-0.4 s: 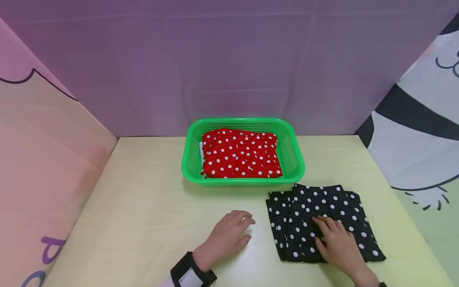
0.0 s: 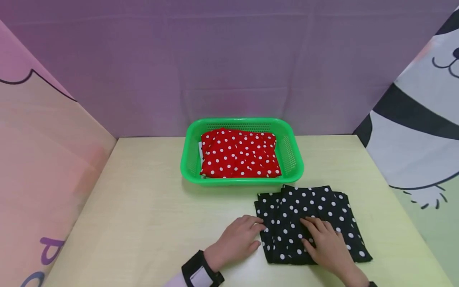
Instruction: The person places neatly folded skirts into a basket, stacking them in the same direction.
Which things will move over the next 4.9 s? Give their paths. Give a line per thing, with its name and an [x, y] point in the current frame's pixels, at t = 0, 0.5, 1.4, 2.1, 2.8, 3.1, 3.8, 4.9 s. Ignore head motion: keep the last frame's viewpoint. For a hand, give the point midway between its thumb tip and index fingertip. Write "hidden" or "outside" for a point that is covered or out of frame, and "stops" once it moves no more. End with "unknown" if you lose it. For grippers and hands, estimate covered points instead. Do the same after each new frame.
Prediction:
black polka-dot skirt: [310, 226] [288, 228] [263, 228] [245, 228] [239, 227] stops
left hand: [263, 234] [262, 239] [238, 239] [219, 239] [211, 233] [206, 226] [201, 220] [203, 224]
right hand: [302, 230] [282, 234] [288, 225] [284, 224] [278, 219] [279, 214] [280, 215] [279, 218]

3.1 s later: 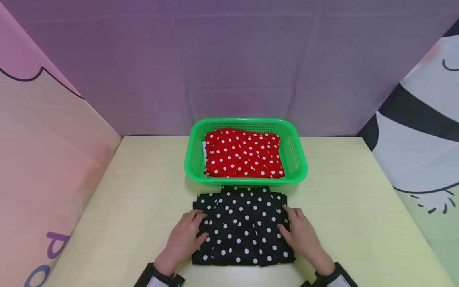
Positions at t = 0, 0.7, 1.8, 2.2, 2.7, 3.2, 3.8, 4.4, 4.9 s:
black polka-dot skirt: [242, 226] [242, 227] [242, 228] [245, 229] [248, 229] [250, 220] [250, 212] [249, 202] [249, 190]
left hand: [209, 225] [204, 219] [206, 223] [207, 223] [209, 226] [209, 220] [211, 213] [210, 204] [210, 190]
right hand: [282, 215] [283, 216] [282, 219] [284, 222] [288, 224] [291, 216] [291, 208] [292, 197] [291, 185]

